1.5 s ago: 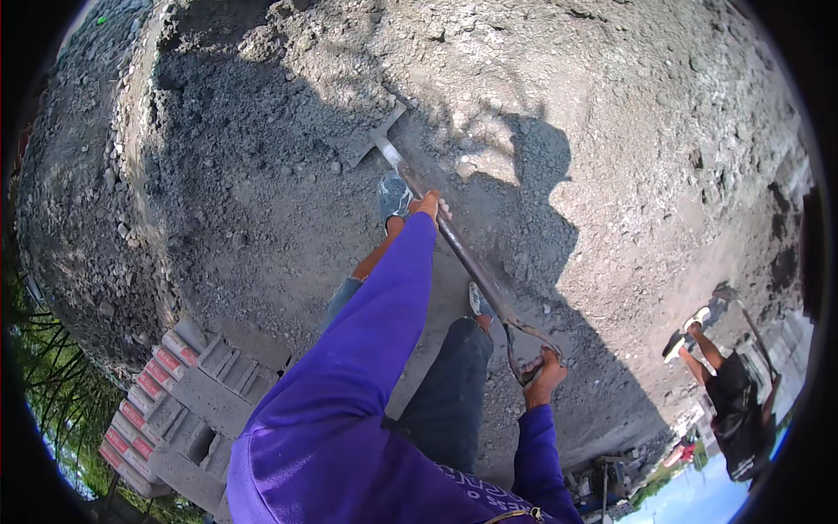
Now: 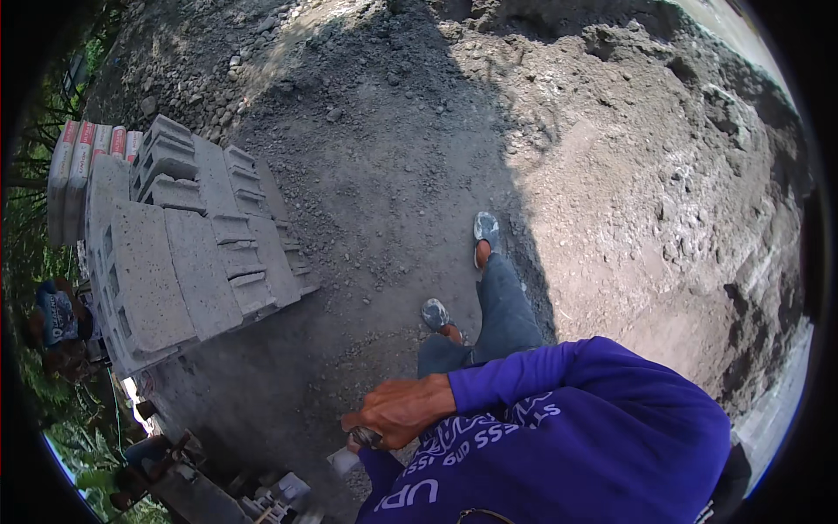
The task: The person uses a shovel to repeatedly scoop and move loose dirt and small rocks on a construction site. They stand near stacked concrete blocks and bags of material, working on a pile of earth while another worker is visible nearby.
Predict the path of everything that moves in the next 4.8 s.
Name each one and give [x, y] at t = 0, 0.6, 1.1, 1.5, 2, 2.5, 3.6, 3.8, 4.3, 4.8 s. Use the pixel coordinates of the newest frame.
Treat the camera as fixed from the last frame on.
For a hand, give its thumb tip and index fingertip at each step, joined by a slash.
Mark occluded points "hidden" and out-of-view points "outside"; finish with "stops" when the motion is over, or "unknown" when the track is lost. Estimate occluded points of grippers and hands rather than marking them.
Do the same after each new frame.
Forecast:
metal shovel with D-handle: [356, 441] [478, 219] [490, 156] [476, 142] [476, 135] [500, 121] [450, 88] [446, 75] [484, 232] [420, 339]
left hand: [353, 417]/[356, 415] [494, 236]/[493, 243] [502, 182]/[500, 189] [492, 173]/[489, 179] [489, 166]/[486, 172] [521, 137]/[521, 149] [457, 88]/[454, 92] [458, 78]/[456, 82] [447, 240]/[449, 247] [402, 355]/[401, 355]
right hand: [384, 435]/[369, 411] [570, 319]/[574, 305] [546, 214]/[546, 219] [533, 200]/[534, 205] [527, 190]/[528, 192] [574, 172]/[573, 175] [548, 188]/[549, 189] [576, 180]/[577, 181] [607, 188]/[613, 183] [465, 261]/[442, 250]

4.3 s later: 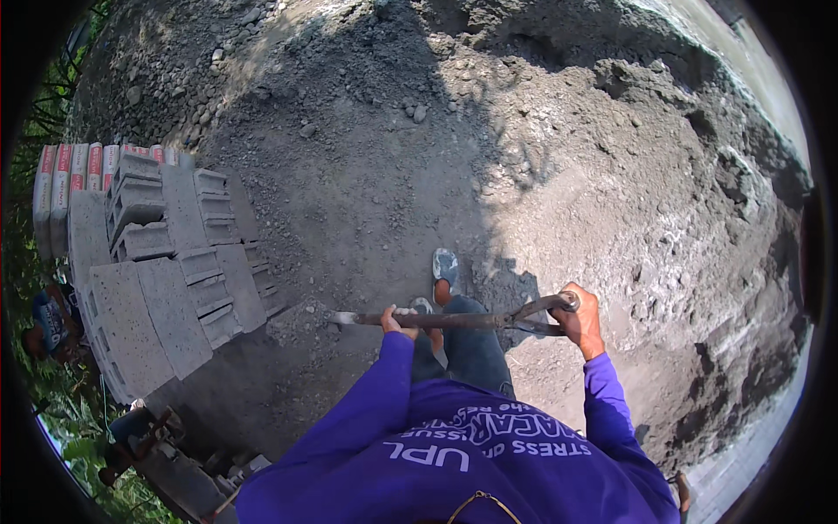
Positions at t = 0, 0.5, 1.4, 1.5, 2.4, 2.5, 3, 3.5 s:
metal shovel with D-handle: [416, 321] [349, 403] [487, 126] [479, 132] [398, 106] [388, 111] [407, 87] [386, 86]
left hand: [391, 304]/[392, 312] [345, 393]/[345, 391] [503, 172]/[494, 177] [485, 166]/[477, 172] [414, 144]/[407, 153] [402, 153]/[397, 162] [425, 123]/[419, 133] [410, 126]/[405, 138]
right hand: [549, 312]/[557, 307] [361, 400]/[345, 384] [443, 252]/[459, 190] [409, 213]/[428, 163] [284, 159]/[310, 115] [273, 162]/[299, 116] [292, 126]/[321, 87] [276, 126]/[303, 83]

